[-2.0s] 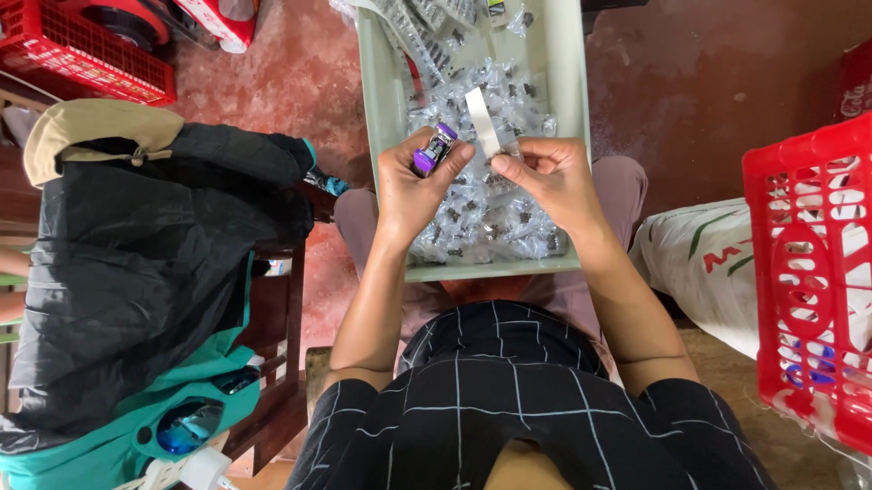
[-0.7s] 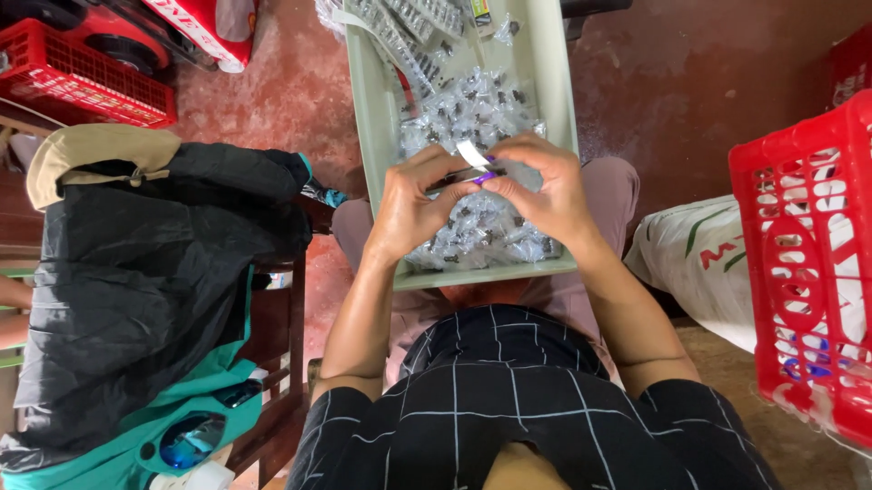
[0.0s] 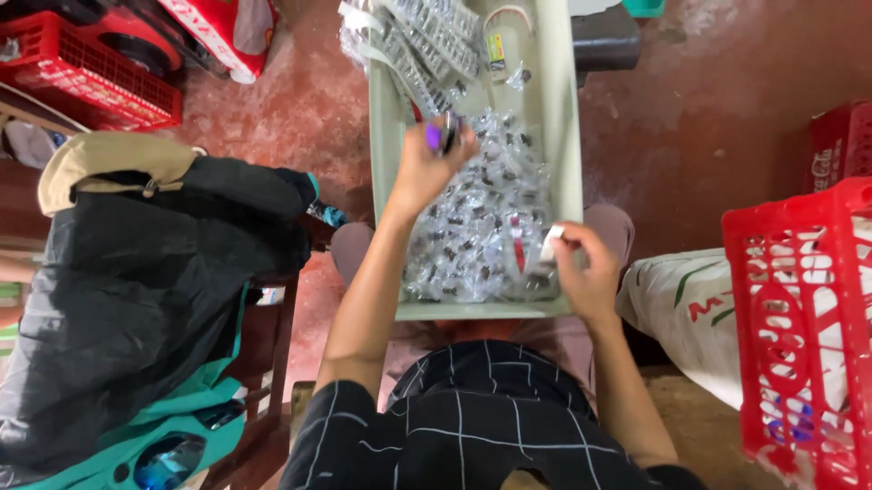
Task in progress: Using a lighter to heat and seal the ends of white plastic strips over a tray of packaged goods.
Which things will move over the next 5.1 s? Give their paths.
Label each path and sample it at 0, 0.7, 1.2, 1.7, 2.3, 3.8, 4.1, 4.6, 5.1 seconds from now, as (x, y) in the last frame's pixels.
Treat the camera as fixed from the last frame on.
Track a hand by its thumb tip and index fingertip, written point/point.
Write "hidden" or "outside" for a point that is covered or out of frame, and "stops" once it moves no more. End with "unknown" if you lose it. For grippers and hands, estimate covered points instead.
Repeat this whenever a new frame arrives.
small purple stapler: (441, 133) (488, 80) (444, 10) (421, 59) (475, 171) (506, 176) (514, 170) (491, 153) (474, 231)
white cardboard strip lined with packets: (542, 252) (559, 249) (574, 245) (595, 199) (506, 257) (531, 226) (533, 229) (505, 207) (516, 231)
red and white cardboard strip: (501, 27) (505, 26) (511, 26) (487, 133) (493, 222) hidden hidden hidden hidden
left hand: (480, 146)/(473, 145) (497, 85)/(485, 80) (472, 3)/(458, 27) (464, 47)/(462, 42) (515, 170)/(494, 187) (521, 204)/(525, 146) (529, 194)/(534, 152) (514, 172)/(504, 139) (500, 279)/(496, 251)
right hand: (551, 236)/(558, 231) (555, 251)/(551, 240) (567, 247)/(579, 220) (603, 161)/(611, 149) (531, 174)/(541, 163) (534, 170)/(540, 169) (530, 188)/(544, 151) (509, 207)/(548, 159) (548, 203)/(544, 167)

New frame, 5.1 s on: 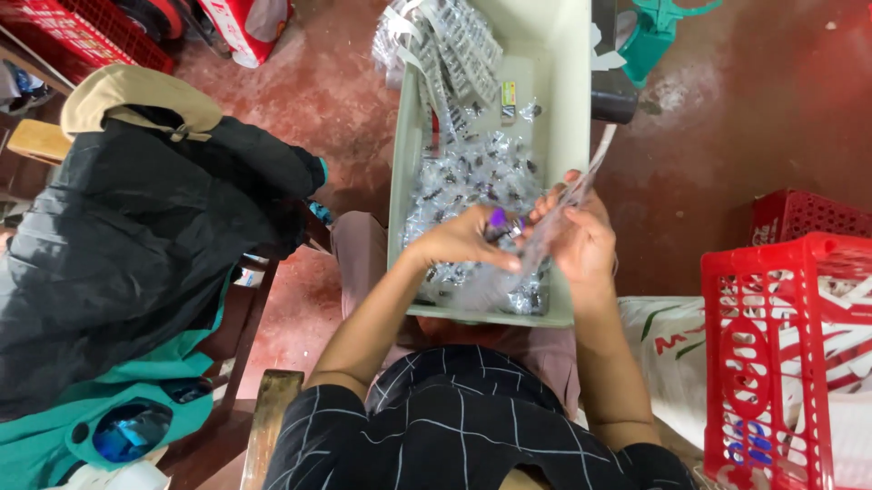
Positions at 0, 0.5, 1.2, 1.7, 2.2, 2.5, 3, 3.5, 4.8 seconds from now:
small purple stapler: (501, 222) (428, 116) (354, 59) (444, 169) (459, 220) (464, 235) (456, 249) (460, 247) (410, 260)
white cardboard strip lined with packets: (545, 225) (525, 200) (442, 16) (461, 54) (461, 54) (461, 54) (461, 54) (461, 54) hidden
long white cardboard strip: hidden hidden hidden hidden hidden hidden outside hidden (427, 170)
left hand: (521, 269)/(517, 245) (457, 165)/(458, 126) (366, 71)/(366, 71) (456, 178)/(459, 162) (476, 229)/(481, 221) (479, 244)/(485, 237) (463, 259)/(467, 245) (470, 256)/(468, 250) (439, 252)/(439, 253)
right hand: (567, 209)/(566, 178) (499, 215)/(510, 184) (480, 71)/(464, 38) (502, 124)/(513, 98) unknown

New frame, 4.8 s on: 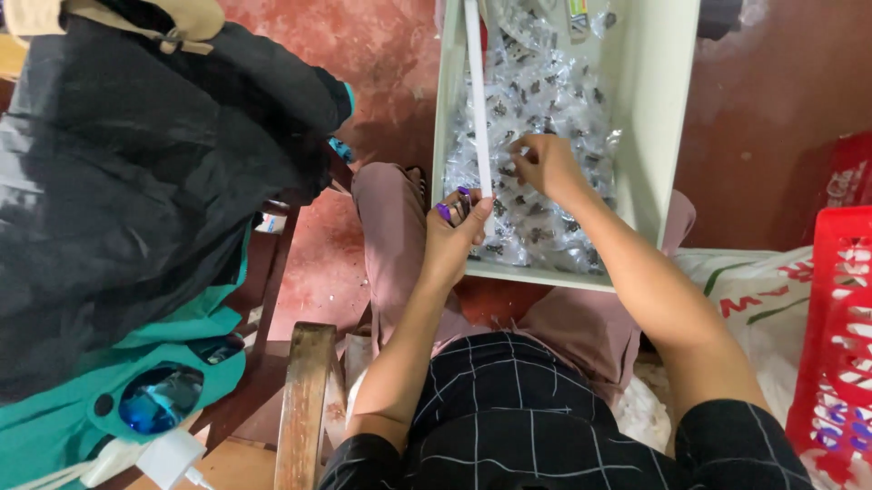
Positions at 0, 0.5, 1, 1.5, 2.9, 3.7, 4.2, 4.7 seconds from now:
small purple stapler: (454, 207) (465, 208) (540, 180) (533, 151) (549, 161) (549, 162) (563, 177) (564, 208)
long white cardboard strip: (478, 95) (510, 135) (559, 67) (537, 54) (566, 82) (566, 87) (571, 80) (564, 91)
small clear packet with dark contents: (519, 154) (573, 119) (582, 180) (627, 182) (582, 195) (587, 195) (589, 195) (604, 210)
left hand: (489, 198)/(487, 199) (504, 207)/(499, 204) (584, 181)/(566, 176) (577, 153)/(560, 155) (580, 174)/(568, 169) (584, 184)/(574, 172) (587, 206)/(577, 137) (585, 238)/(585, 196)
right hand: (514, 156)/(510, 151) (573, 109)/(573, 97) (581, 178)/(572, 172) (638, 172)/(632, 165) (580, 192)/(583, 191) (588, 191)/(588, 191) (594, 190)/(596, 190) (595, 204)/(598, 199)

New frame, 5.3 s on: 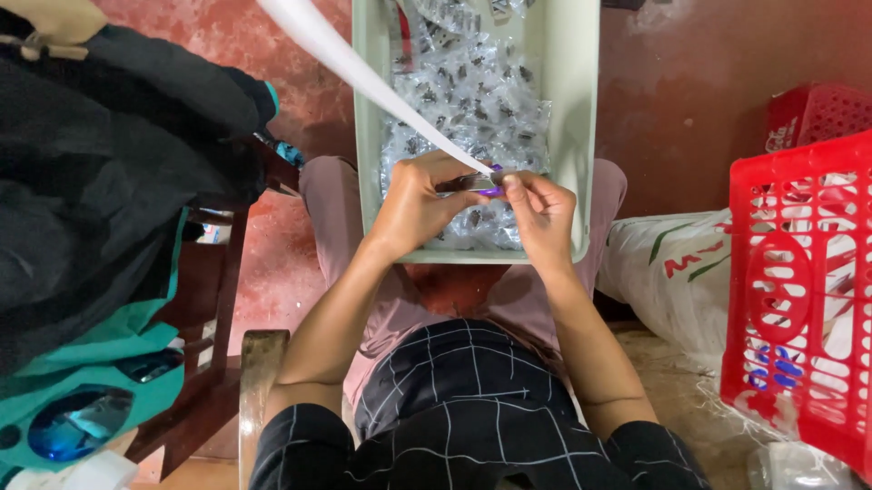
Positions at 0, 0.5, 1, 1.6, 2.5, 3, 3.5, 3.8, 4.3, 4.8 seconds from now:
small purple stapler: (473, 184) (467, 187) (459, 215) (409, 195) (415, 193) (409, 192) (430, 188) (436, 197) (438, 175) (449, 172)
long white cardboard strip: (375, 88) (443, 87) (500, 98) (423, 96) (428, 106) (438, 100) (438, 53) (448, 66) (488, 63) (459, 76)
small clear packet with dark contents: (503, 178) (493, 184) (488, 211) (446, 202) (445, 202) (452, 200) hidden hidden hidden hidden
small clear packet with dark contents: hidden hidden hidden hidden (510, 81) (527, 131) (492, 172) (490, 167) (501, 167) (496, 181)
left hand: (491, 202)/(484, 177) (477, 209)/(479, 181) (463, 233)/(467, 201) (443, 187)/(436, 199) (448, 186)/(441, 188) (448, 180)/(442, 185) (471, 171)/(464, 173) (473, 180)/(467, 184) (478, 167)/(472, 164) (496, 179)/(486, 179)
right hand: (504, 178)/(499, 180) (477, 195)/(490, 171) (487, 197)/(491, 194) (493, 114)/(502, 89) (511, 71)/(510, 65) (527, 106)/(539, 105) (502, 187)/(485, 169) (497, 165)/(492, 162) (512, 160)/(512, 152) (501, 182)/(503, 172)

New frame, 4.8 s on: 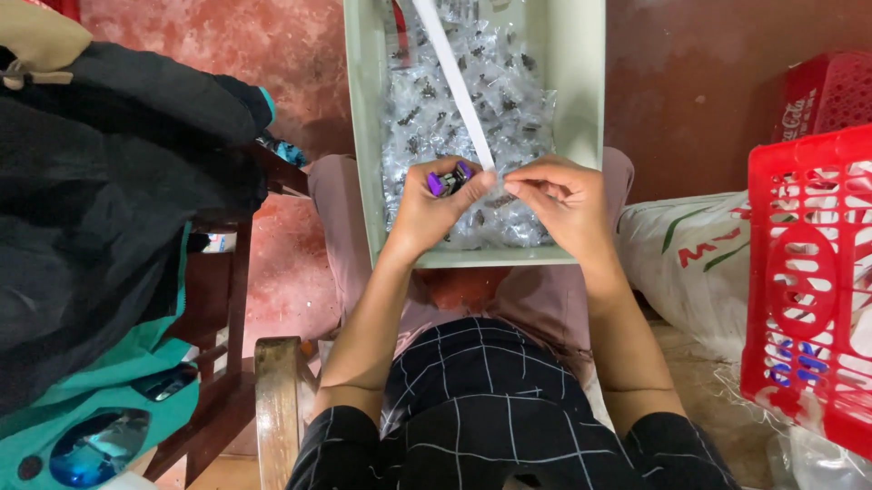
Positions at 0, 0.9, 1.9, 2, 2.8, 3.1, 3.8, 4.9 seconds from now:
small purple stapler: (450, 178) (453, 177) (453, 170) (452, 171) (479, 188) (485, 189) (445, 180) (399, 191)
long white cardboard strip: (455, 79) (454, 90) (491, 93) (495, 94) (471, 95) (476, 94) (409, 110) (347, 71)
small clear packet with dark contents: (499, 185) (503, 189) (517, 175) (517, 174) (513, 179) (516, 186) (476, 192) hidden
left hand: (498, 184)/(488, 184) (499, 181)/(480, 187) (472, 192)/(463, 133) (476, 196)/(463, 142) (499, 208)/(494, 172) (502, 209)/(498, 177) (468, 202)/(449, 174) (448, 183)/(423, 191)
right hand: (504, 186)/(505, 176) (494, 208)/(500, 189) (513, 181)/(517, 178) (515, 181)/(519, 177) (512, 191)/(516, 190) (499, 200)/(516, 169) (487, 204)/(494, 179) (481, 103)/(474, 77)

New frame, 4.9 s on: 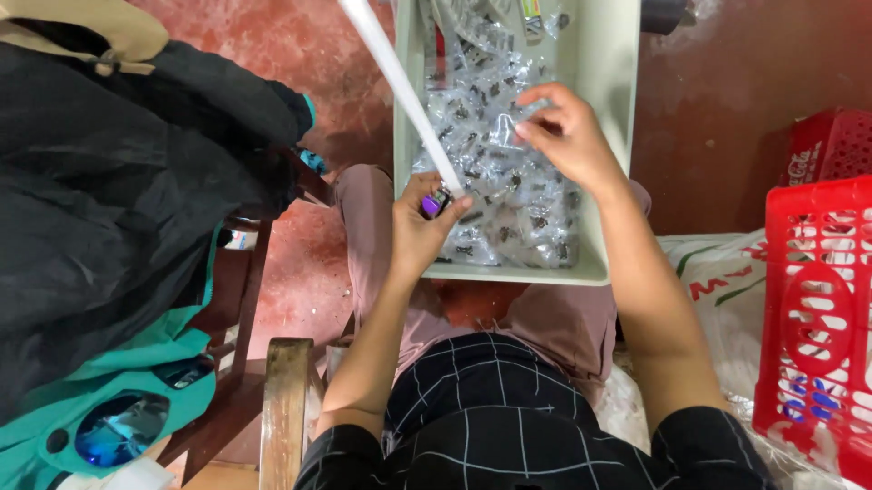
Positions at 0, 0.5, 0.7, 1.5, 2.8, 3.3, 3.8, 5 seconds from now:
small purple stapler: (436, 203) (471, 199) (474, 202) (483, 196) (484, 212) (485, 210) (485, 207) (476, 193)
long white cardboard strip: (401, 88) (472, 105) (481, 107) (504, 114) (518, 125) (511, 126) (511, 126) (538, 134)
small clear packet with dark contents: (510, 128) (523, 197) (520, 200) (525, 223) (533, 218) stops
left hand: (483, 199)/(459, 205) (518, 197)/(497, 204) (523, 200)/(502, 204) (522, 197)/(501, 208) (532, 209)/(526, 209) (532, 210)/(521, 210) (529, 203)/(518, 210) (515, 219)/(498, 182)
right hand: (519, 128)/(515, 103) (527, 196)/(526, 190) (525, 201)/(525, 202) (530, 218)/(531, 210) (526, 220)/(530, 217) (517, 221)/(522, 217) (517, 219)/(521, 222) (527, 220)/(534, 214)

